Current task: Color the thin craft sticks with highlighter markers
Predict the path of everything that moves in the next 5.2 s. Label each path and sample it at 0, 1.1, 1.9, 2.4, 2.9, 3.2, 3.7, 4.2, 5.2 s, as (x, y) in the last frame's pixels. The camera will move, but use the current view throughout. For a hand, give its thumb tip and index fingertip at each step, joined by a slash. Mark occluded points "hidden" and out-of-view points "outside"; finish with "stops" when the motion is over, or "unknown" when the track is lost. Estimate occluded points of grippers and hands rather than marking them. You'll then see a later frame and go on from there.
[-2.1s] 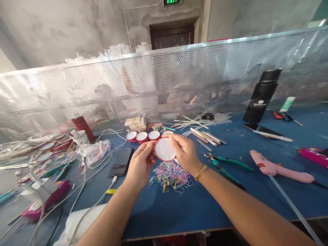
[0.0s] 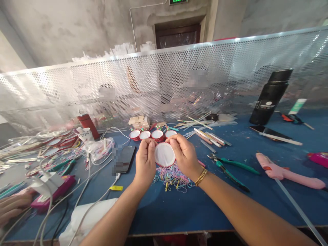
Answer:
red-rimmed white round lid: (165, 154) (164, 155) (169, 148) (170, 148) (171, 149) (172, 149) (169, 152) (166, 153) (166, 155)
left hand: (154, 141)/(157, 147) (153, 141)/(155, 149) (172, 154)/(163, 140) (176, 158)/(166, 140) (178, 159)/(166, 141) (179, 160)/(166, 142) (158, 146)/(160, 144) (154, 144)/(157, 147) (156, 145)/(158, 147)
right hand: (171, 139)/(167, 143) (171, 140)/(166, 144) (177, 134)/(173, 139) (177, 133)/(173, 139) (177, 133)/(173, 139) (177, 133)/(174, 139) (175, 137)/(170, 141) (173, 139)/(168, 143) (171, 140)/(167, 144)

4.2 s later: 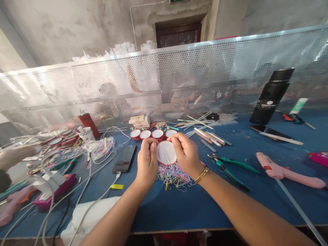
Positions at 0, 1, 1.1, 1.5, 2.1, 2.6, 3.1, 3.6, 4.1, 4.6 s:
red-rimmed white round lid: (166, 152) (166, 154) (165, 154) (162, 152) (166, 151) (183, 130) (170, 144) (163, 147) stops
red-rimmed white round lid: (142, 157) (142, 157) (142, 157) (142, 157) (142, 157) (142, 157) (142, 157) (144, 152) (146, 148) (151, 151)
left hand: (154, 143)/(157, 146) (156, 144)/(158, 146) (156, 144)/(157, 148) (152, 142)/(154, 145) (174, 157)/(162, 143) (163, 146)/(157, 140) (203, 199)/(201, 194) (159, 168)/(161, 159) (147, 157)/(148, 146) (148, 159)/(155, 149)
right hand: (173, 138)/(168, 142) (171, 139)/(167, 143) (170, 140)/(166, 143) (167, 142)/(163, 139) (170, 141)/(169, 142) (189, 127)/(186, 126) (176, 140)/(174, 140) (170, 142)/(169, 141) (179, 135)/(176, 137) (178, 137)/(176, 139)

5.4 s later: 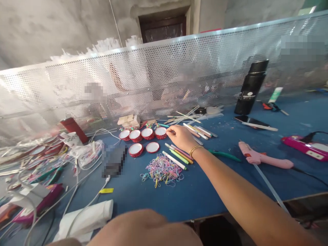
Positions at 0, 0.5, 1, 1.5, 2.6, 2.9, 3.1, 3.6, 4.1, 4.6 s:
right hand: (168, 132)/(166, 134) (168, 132)/(166, 131) (175, 135)/(173, 135) (185, 132)/(183, 135) (188, 127)/(187, 129) (197, 105)/(198, 110) (194, 105)/(197, 113) (166, 127)/(166, 127) (144, 123)/(144, 121) (146, 127)/(145, 125)

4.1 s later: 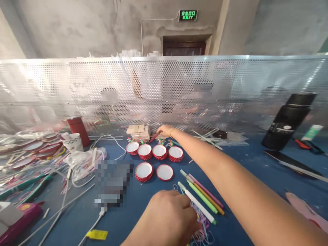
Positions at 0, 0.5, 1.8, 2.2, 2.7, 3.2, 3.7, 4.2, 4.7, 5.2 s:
thin wooden craft stick: hidden hidden hidden hidden (173, 130) (182, 179) (183, 179) (183, 179) (173, 172) (174, 180)
gray marker: (222, 172) (222, 172) (222, 172) (222, 172) (222, 172) (222, 172) (222, 172) (222, 172) (216, 171) (205, 169)
left hand: (201, 223)/(187, 228) (204, 226)/(188, 229) (200, 229)/(187, 227) (197, 229)/(185, 227) (196, 221)/(186, 225) (184, 180)/(179, 179) (184, 189)/(179, 194) (183, 186)/(182, 186) (181, 180)/(176, 185) (181, 174)/(166, 199)
right hand: (158, 136)/(158, 133) (158, 140)/(158, 137) (168, 137)/(169, 134) (165, 134)/(165, 131) (167, 129)/(167, 127) (176, 169)/(177, 158) (230, 149)/(223, 149) (220, 161)/(225, 163) (217, 165)/(220, 164) (210, 164)/(201, 158)

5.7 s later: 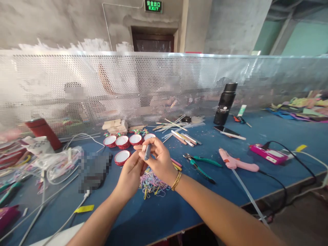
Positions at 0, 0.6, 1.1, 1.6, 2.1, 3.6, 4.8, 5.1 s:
thin wooden craft stick: (140, 152) (143, 150) (144, 154) (145, 159) (138, 155) (138, 155) (123, 153) (120, 152)
gray marker: (147, 152) (189, 130) (160, 146) (174, 140) (159, 157) (156, 159) (167, 131) (133, 113)
left hand: (151, 153)/(147, 163) (143, 151)/(144, 164) (150, 154)/(148, 166) (152, 155)/(152, 161) (144, 154)/(149, 158) (146, 155)/(149, 160) (131, 150)/(135, 153) (128, 149)/(133, 152)
right hand: (139, 153)/(145, 146) (181, 122)/(178, 126) (143, 150)/(150, 147) (169, 135)/(159, 134) (151, 154)/(153, 155) (148, 154)/(148, 159) (164, 135)/(164, 118) (137, 115)/(139, 113)

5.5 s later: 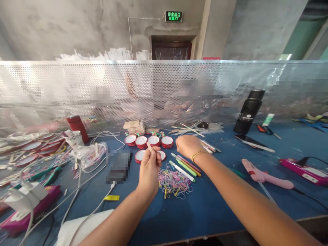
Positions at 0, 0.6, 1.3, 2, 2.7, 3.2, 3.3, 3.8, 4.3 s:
thin wooden craft stick: (150, 148) (151, 147) (164, 153) (165, 153) (165, 153) (159, 151) (159, 151) (152, 149) (150, 148)
green highlighter marker: (186, 167) (181, 160) (202, 141) (186, 155) (182, 156) (187, 147) (182, 149) (199, 123) (246, 124)
left hand: (158, 146)/(159, 150) (160, 147)/(160, 149) (171, 153)/(170, 156) (175, 152)/(174, 158) (175, 153)/(173, 158) (166, 151)/(167, 155) (166, 151)/(167, 154) (160, 149)/(161, 153) (158, 148)/(158, 151)
right hand: (180, 146)/(179, 147) (186, 162)/(186, 162) (186, 141)/(187, 138) (173, 154)/(173, 157) (172, 154)/(173, 157) (180, 147)/(180, 145) (177, 149)/(178, 148) (184, 125)/(191, 118) (197, 125)/(202, 115)

